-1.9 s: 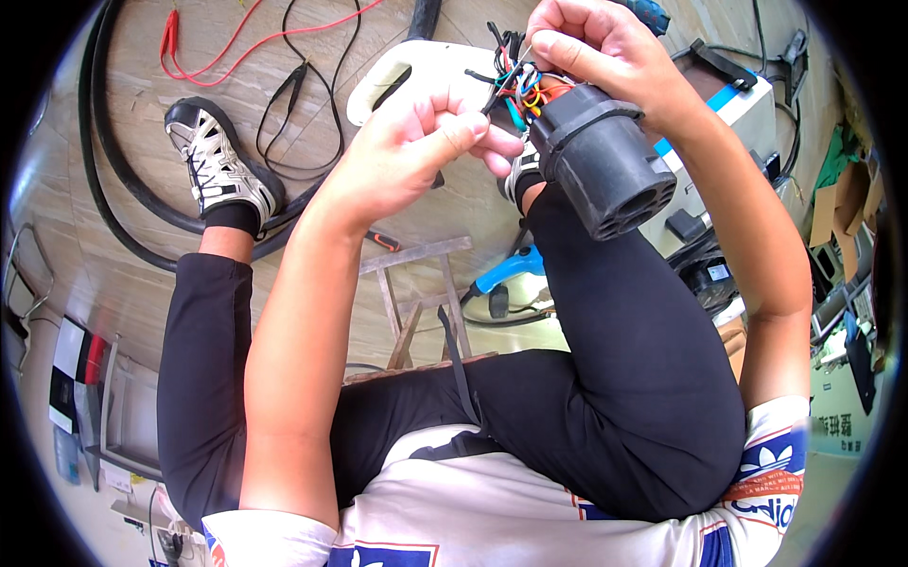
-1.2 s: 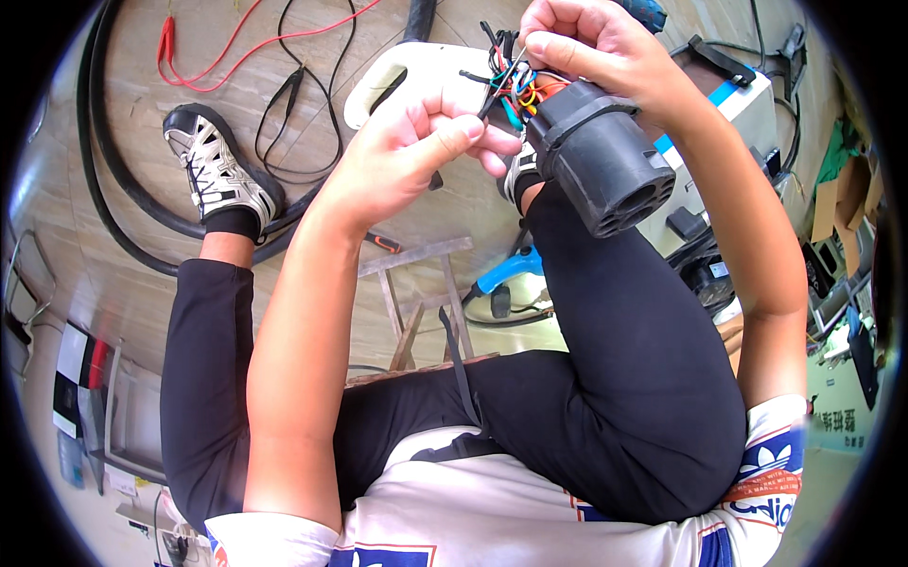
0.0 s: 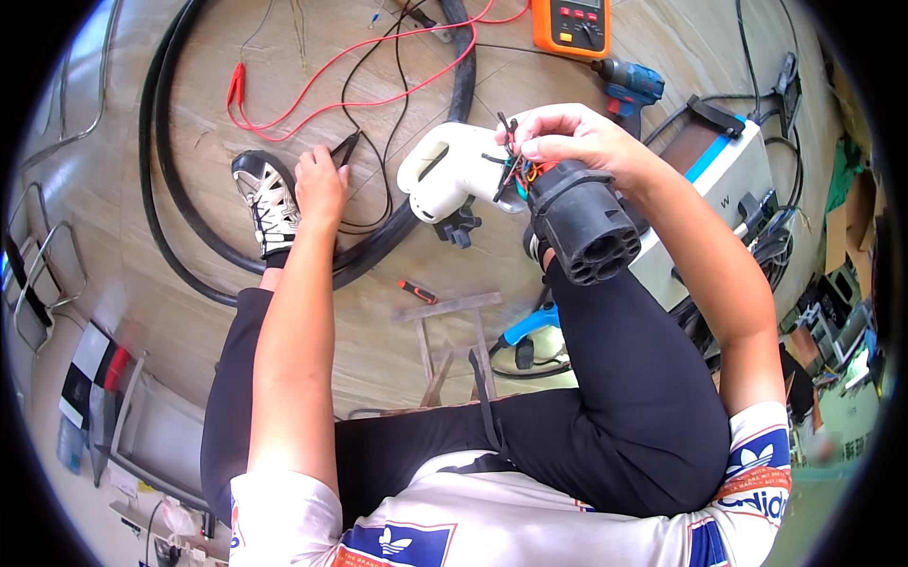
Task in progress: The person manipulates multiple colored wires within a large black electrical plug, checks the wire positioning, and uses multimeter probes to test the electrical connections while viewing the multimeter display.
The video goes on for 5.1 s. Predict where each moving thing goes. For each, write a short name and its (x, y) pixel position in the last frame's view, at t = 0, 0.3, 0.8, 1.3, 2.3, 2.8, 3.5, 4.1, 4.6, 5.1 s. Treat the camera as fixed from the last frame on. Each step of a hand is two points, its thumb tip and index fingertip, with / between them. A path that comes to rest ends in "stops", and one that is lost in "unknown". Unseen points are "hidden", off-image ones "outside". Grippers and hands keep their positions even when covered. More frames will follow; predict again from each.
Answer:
black alligator clip test lead: (343, 149) (380, 93) (461, 128) (469, 131) (464, 131) (462, 124) (453, 118) (451, 118) (452, 121) (476, 118)
red alligator clip test lead: (237, 85) (237, 85) (237, 85) (237, 85) (237, 85) (237, 85) (249, 80) (273, 96) (303, 95) (303, 82)
left hand: (345, 167)/(325, 149) (368, 126)/(366, 109) (412, 143)/(411, 126) (426, 145)/(418, 127) (470, 157)/(468, 130) (436, 126)/(452, 89) (257, 95)/(239, 88) (273, 115)/(264, 100) (302, 113)/(292, 107) (322, 95)/(303, 73)
right hand: (527, 152)/(524, 155) (524, 150)/(502, 149) (520, 151)/(490, 152) (517, 153)/(495, 160) (531, 145)/(534, 141) (533, 148)/(530, 137) (538, 149)/(536, 141) (541, 148)/(538, 139) (542, 146)/(539, 138) (535, 150)/(530, 142)

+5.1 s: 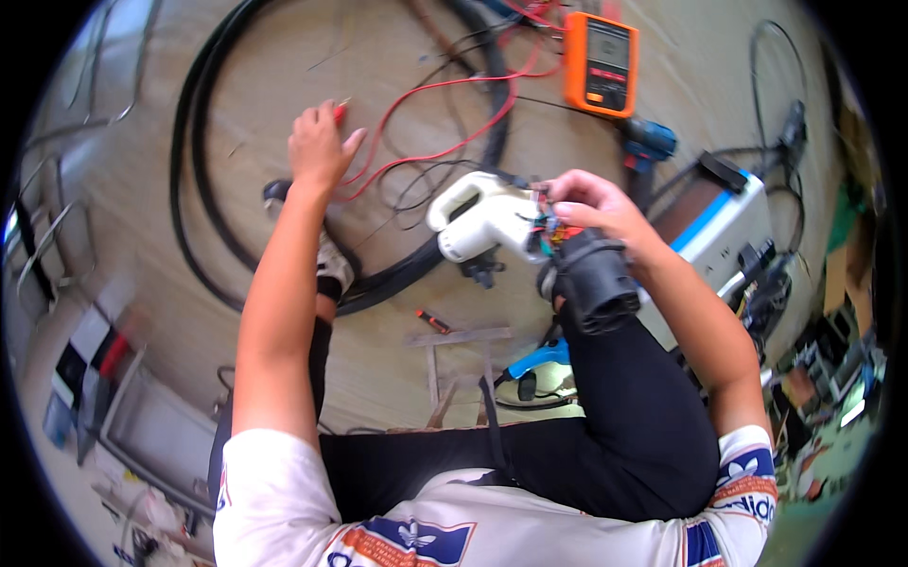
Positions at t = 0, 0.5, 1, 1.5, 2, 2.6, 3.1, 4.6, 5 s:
thin blue wire: (318, 48) (318, 48) (318, 48) (326, 36) (334, 25) outside outside hidden hidden
left hand: (358, 129)/(341, 105) (545, 102)/(590, 95) (523, 113)/(573, 100) (444, 134)/(471, 116) (321, 64)/(314, 57) (328, 27)/(325, 29) (336, 8)/(330, 1) outside outside
right hand: (557, 207)/(553, 199) (545, 210)/(546, 201) (543, 212)/(543, 202) (542, 215)/(536, 190) (558, 226)/(527, 160) unknown

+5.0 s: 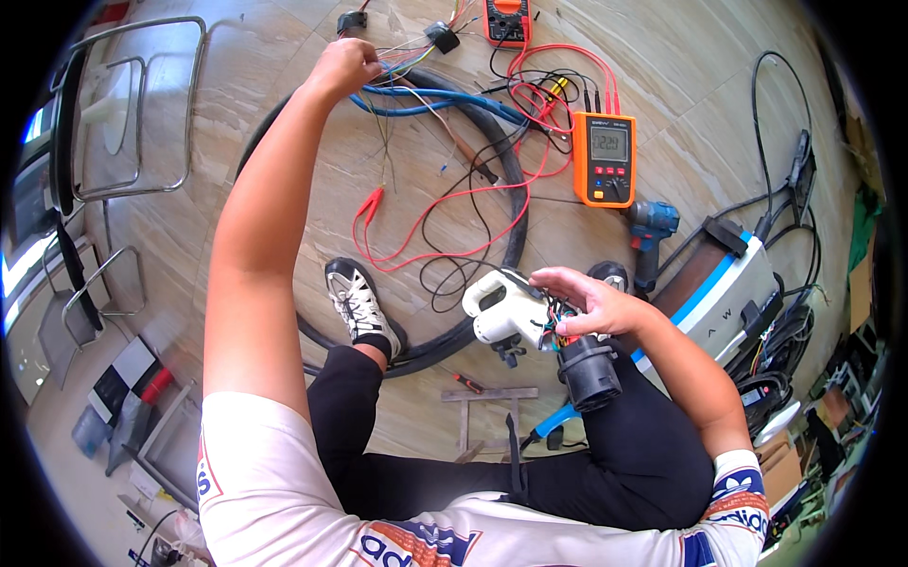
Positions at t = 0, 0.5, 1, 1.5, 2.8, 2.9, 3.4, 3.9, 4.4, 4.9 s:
black charging plug with colored wires and white handle: (580, 357) (579, 360) (576, 365) hidden (575, 366) (575, 366) (579, 352) (592, 326) (593, 340) (589, 341)
left hand: (376, 69)/(374, 64) (374, 8)/(364, 12) (366, 28)/(361, 23) (363, 33)/(364, 8) (359, 28)/(348, 1) (359, 26)/(347, 0) (424, 244)/(429, 223) (478, 336)/(482, 312) (514, 290)/(518, 273) (505, 294)/(508, 277)

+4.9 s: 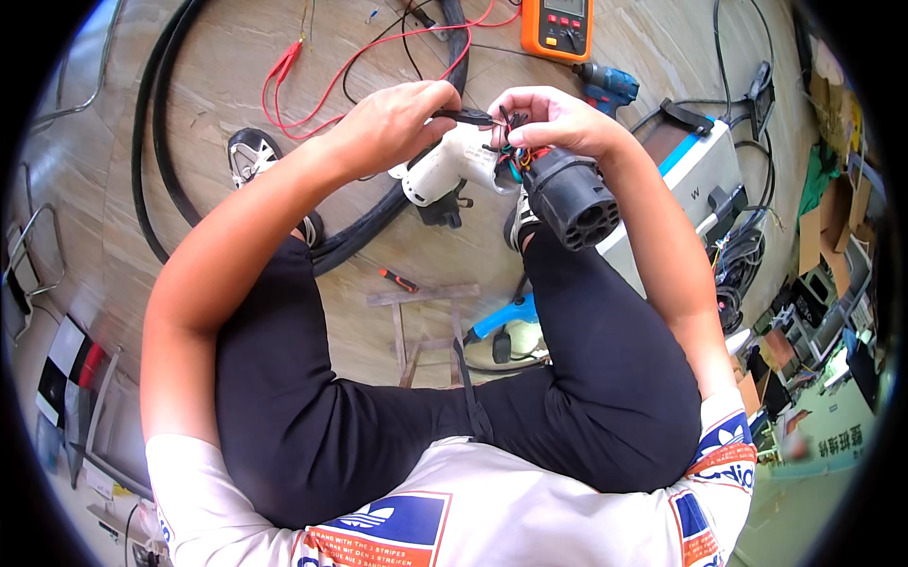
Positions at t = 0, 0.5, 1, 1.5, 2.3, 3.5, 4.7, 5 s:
black charging plug with colored wires and white handle: (556, 181) (555, 181) (555, 183) (552, 185) (554, 188) (554, 199) (544, 210) (545, 214)
black alligator clip test lead: (465, 116) (462, 142) (364, 123) (342, 140) stops
red alligator clip test lead: (287, 60) (287, 60) (287, 60) (286, 58) (282, 63) (276, 77) stops
left hand: (444, 126)/(448, 104) (455, 170)/(452, 140) (359, 147)/(353, 127) (301, 80)/(283, 61) (293, 68)/(280, 59) outside outside outside
right hand: (510, 142)/(490, 125) (505, 149)/(505, 141) (506, 150)/(512, 145) (509, 157)/(513, 150) (511, 160)/(517, 153) (511, 166)/(515, 159) (502, 180)/(507, 175) (500, 177)/(504, 174)

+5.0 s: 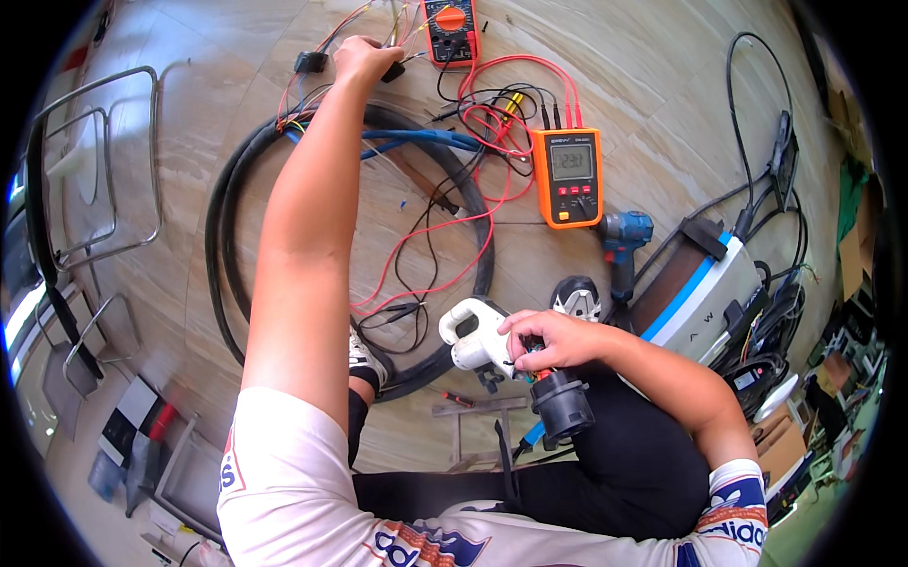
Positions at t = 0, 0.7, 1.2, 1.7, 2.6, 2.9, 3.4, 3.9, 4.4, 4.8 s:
black charging plug with colored wires and white handle: (553, 393) (553, 393) (553, 393) (553, 393) (554, 383) (561, 382) (567, 370) stops
left hand: (402, 54)/(378, 47) (397, 78)/(388, 43) (397, 70)/(387, 41) (399, 72)/(389, 34) (263, 224)/(264, 208) (381, 342)/(383, 326) (506, 365)/(498, 349) (517, 359)/(512, 345) stops
right hand: (520, 366)/(524, 361) (521, 367)/(523, 362) (520, 367)/(524, 361) (522, 368)/(520, 361) (525, 358)/(527, 352) (525, 353)/(527, 346) (526, 337)/(528, 330) (534, 339)/(529, 334) (538, 341)/(543, 335) (549, 333)/(551, 329)

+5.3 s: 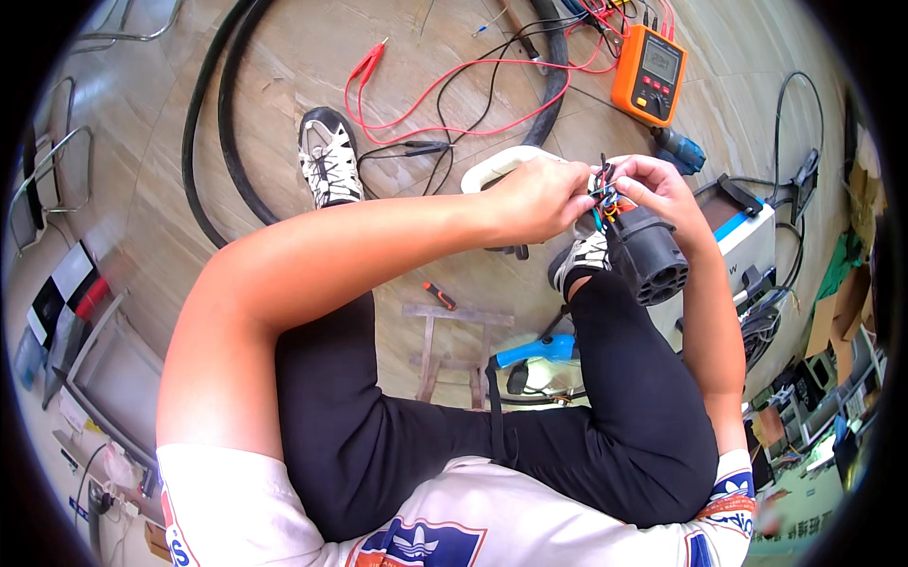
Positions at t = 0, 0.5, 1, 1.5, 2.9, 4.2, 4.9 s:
left hand: (590, 204)/(575, 196) (592, 204)/(571, 196) (581, 208)/(561, 201) (581, 184)/(567, 182) (570, 202)/(566, 199) stops
right hand: (617, 182)/(615, 185) (617, 179)/(604, 181) (653, 159)/(640, 163) (635, 171)/(628, 170) (632, 174)/(624, 179) (630, 174)/(618, 177) (628, 175)/(615, 178)

